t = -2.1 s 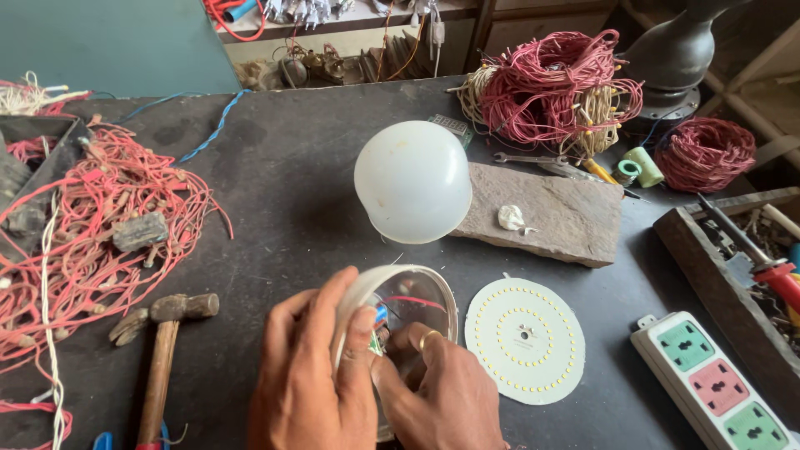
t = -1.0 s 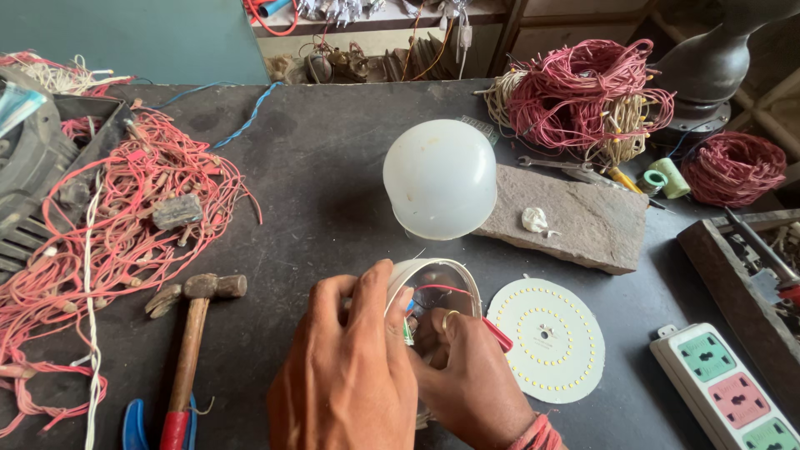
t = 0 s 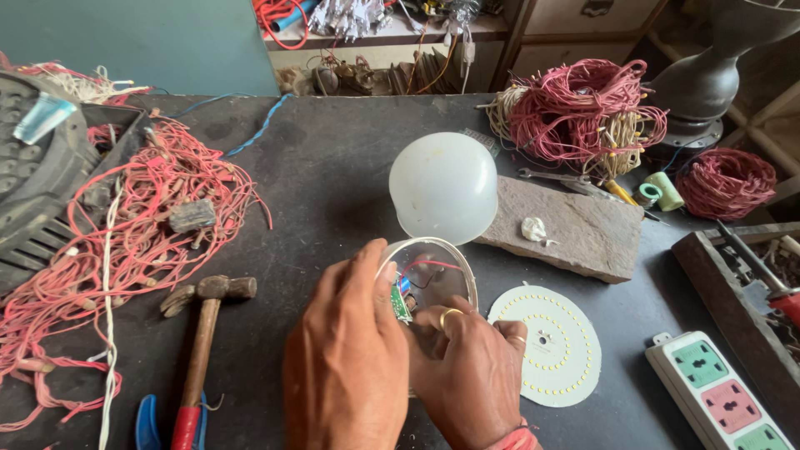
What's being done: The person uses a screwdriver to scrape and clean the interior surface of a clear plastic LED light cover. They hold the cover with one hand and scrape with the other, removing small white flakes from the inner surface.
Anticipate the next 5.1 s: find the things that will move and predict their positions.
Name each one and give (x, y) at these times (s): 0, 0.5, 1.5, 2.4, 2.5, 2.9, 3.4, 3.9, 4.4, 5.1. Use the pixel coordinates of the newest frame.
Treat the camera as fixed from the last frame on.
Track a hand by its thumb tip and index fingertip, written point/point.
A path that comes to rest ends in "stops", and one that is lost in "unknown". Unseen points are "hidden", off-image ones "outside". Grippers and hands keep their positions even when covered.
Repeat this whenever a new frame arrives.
bowl-shaped LED bulb housing: (425, 300) (403, 312) (363, 335) (366, 325) (368, 329) (399, 353) (405, 368) (408, 366) (409, 367) (417, 367)
red-handled screwdriver: (488, 330) (483, 323) (461, 305) (496, 279) (451, 288) (455, 329) (462, 375) (468, 416) (460, 413) hidden
left hand: (384, 271)/(375, 236) (413, 241)/(353, 202) (305, 267)/(300, 291) (309, 274)/(303, 275) (297, 285)/(293, 292) (382, 361)/(374, 352) (387, 398)/(385, 357) (394, 381)/(421, 312) (392, 376)/(421, 310) (404, 365)/(431, 299)
right hand: (395, 337)/(417, 326) (387, 385)/(396, 355) (465, 323)/(459, 299) (499, 283)/(493, 276) (456, 305)/(461, 283) (446, 335)/(419, 291) (474, 398)/(475, 405) (433, 406)/(433, 379) (422, 404)/(421, 379) (451, 406)/(431, 372)

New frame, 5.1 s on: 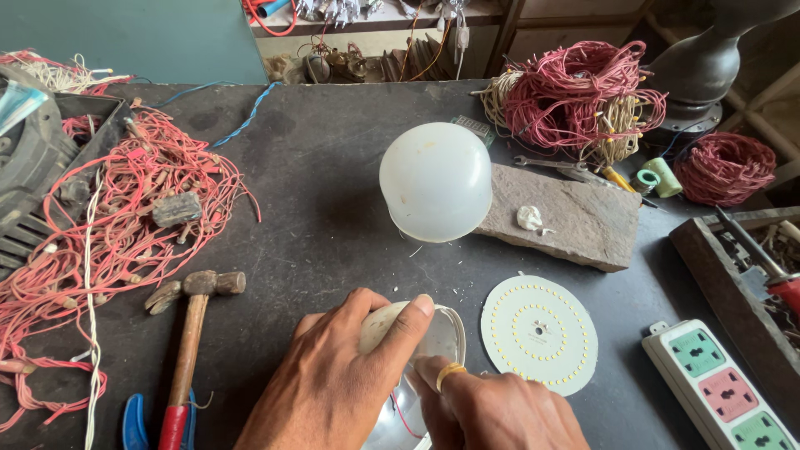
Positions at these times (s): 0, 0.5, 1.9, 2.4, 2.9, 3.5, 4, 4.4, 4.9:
bowl-shaped LED bulb housing: (409, 370) (409, 372) (406, 381) (419, 384) (415, 375) (410, 370) (400, 378) stops
red-handled screwdriver: hidden hidden hidden hidden hidden (421, 401) (426, 373) (423, 384) (426, 413)
left hand: (395, 368)/(422, 300) (397, 366)/(422, 297) (402, 390)/(417, 307) (421, 403)/(438, 312) (403, 390)/(419, 306) (403, 383)/(419, 297) (399, 384)/(413, 304) (393, 377)/(411, 297) (385, 374)/(405, 302)
right hand: (445, 408)/(424, 372) (423, 380)/(421, 366) (444, 399)/(421, 374) (439, 404)/(457, 402) (417, 404)/(409, 370) (392, 385)/(400, 364) (425, 392)/(435, 381) (391, 372)/(405, 322) (396, 356)/(416, 355)

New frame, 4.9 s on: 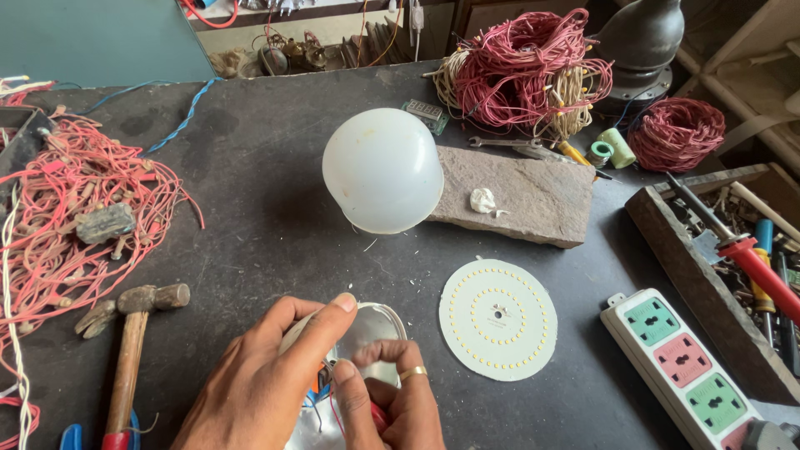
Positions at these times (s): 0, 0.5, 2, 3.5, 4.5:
bowl-shaped LED bulb housing: (346, 375) (340, 362) (313, 371) (320, 389) (329, 397)
red-handled screwdriver: (375, 413) hidden hidden (360, 401) (397, 406)
small white scraped-off lump: hidden hidden (390, 308) hidden (331, 314)
left hand: (329, 377)/(345, 300) (336, 325)/(305, 301) (302, 320)/(308, 306) (299, 332)/(313, 333) (289, 433)/(333, 349)
right hand: (342, 356)/(364, 353) (335, 407)/(352, 395) (407, 330)/(408, 315) (385, 408)/(381, 379) (361, 427)/(349, 402)

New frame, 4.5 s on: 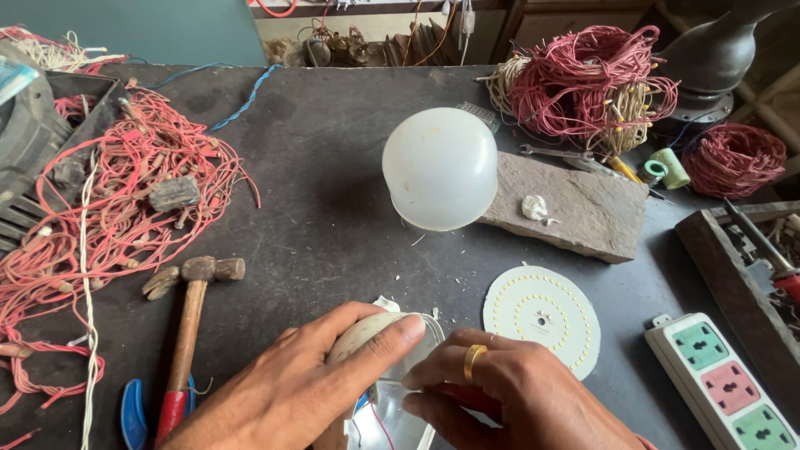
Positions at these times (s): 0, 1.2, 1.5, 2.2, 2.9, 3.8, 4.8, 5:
bowl-shaped LED bulb housing: (388, 380) (412, 380) (405, 380) (417, 378) (417, 378) (412, 379) (419, 386) (415, 389)
red-handled screwdriver: (460, 394) hidden hidden hidden (480, 415) hidden hidden hidden
left hand: (345, 410)/(397, 335) (377, 400)/(433, 332) (386, 407)/(417, 323) (407, 401)/(429, 308) (408, 415)/(433, 332) (412, 413)/(436, 330) (433, 414)/(450, 335) (438, 423)/(455, 347)
right hand: (425, 410)/(414, 386) (415, 369)/(401, 319) (452, 411)/(427, 379) (469, 416)/(439, 375) (455, 416)/(441, 388) (441, 416)/(426, 392) (456, 428)/(459, 422) (459, 426)/(475, 423)

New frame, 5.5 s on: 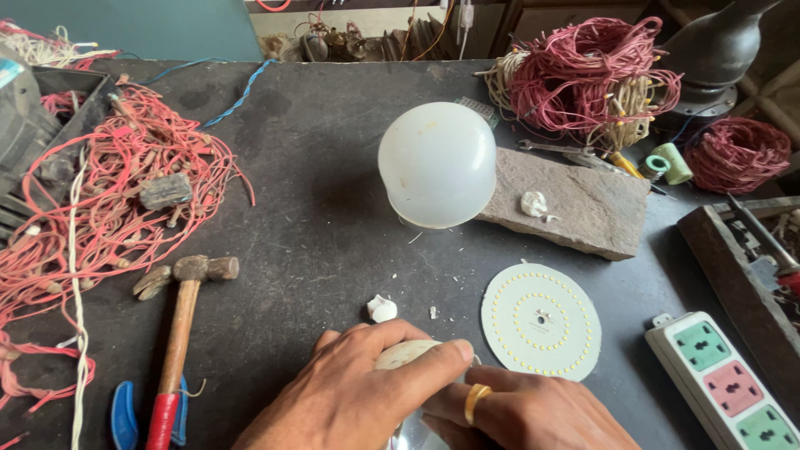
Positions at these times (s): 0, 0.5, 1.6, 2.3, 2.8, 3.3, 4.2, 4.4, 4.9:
bowl-shaped LED bulb housing: (416, 394) (425, 390) (413, 392) (405, 396) (390, 410) (370, 387) (388, 325) stops
red-handled screwdriver: hidden hidden hidden hidden hidden hidden (477, 297) (516, 265) (483, 330)
left hand: (440, 428)/(457, 356) (440, 414)/(465, 348) (420, 424)/(442, 346) (395, 417)/(429, 332) (386, 437)/(427, 354) (403, 316)/(399, 331) (395, 242)/(376, 231) (379, 253)/(376, 258) (371, 261)/(377, 266)
right hand: (453, 428)/(429, 399) (445, 430)/(456, 419) (458, 437)/(426, 391) (408, 407)/(389, 349) (417, 407)/(403, 373) (397, 379)/(384, 355) (463, 304)/(469, 281) (478, 272)/(489, 258) (472, 350)/(457, 310)

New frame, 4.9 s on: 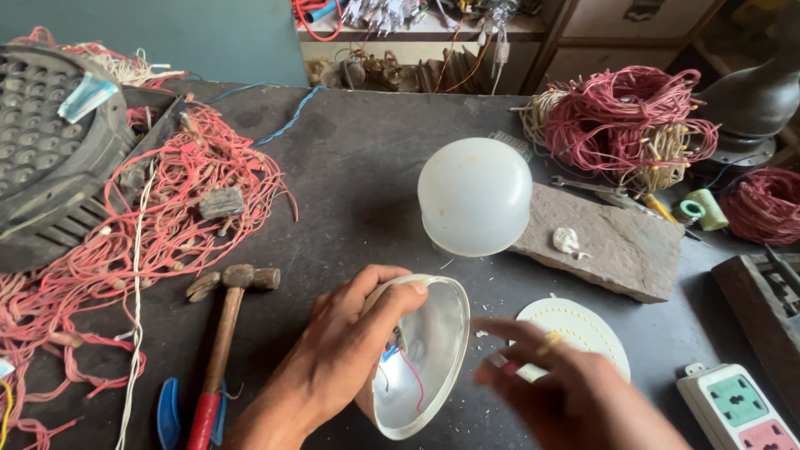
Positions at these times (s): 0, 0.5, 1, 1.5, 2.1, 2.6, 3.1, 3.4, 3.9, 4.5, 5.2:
bowl-shaped LED bulb housing: (415, 354) (420, 370) (427, 387) (427, 390) (431, 391) (430, 390) (425, 394) (430, 394) stops
red-handled screwdriver: (506, 364) (487, 372) (485, 360) (486, 365) (491, 364) (485, 358) (495, 361) (501, 363) (511, 366) (500, 364) (486, 396)
left hand: (406, 291)/(407, 294) (433, 302)/(426, 296) (451, 322)/(436, 313) (457, 321)/(442, 314) (453, 330)/(440, 315) (455, 321)/(469, 322) (453, 311)/(464, 324) (456, 317)/(459, 325) (465, 325)/(446, 323) (463, 336)/(462, 311) (458, 327)/(461, 311)
right hand: (495, 383)/(481, 342) (449, 376)/(438, 348) (463, 373)/(464, 372) (469, 379)/(474, 372) (462, 375)/(461, 365) (460, 369)/(485, 378) (446, 360)/(479, 376) (455, 376)/(479, 380) (482, 385)/(483, 364) (478, 382)/(485, 363) (463, 404)/(472, 394)

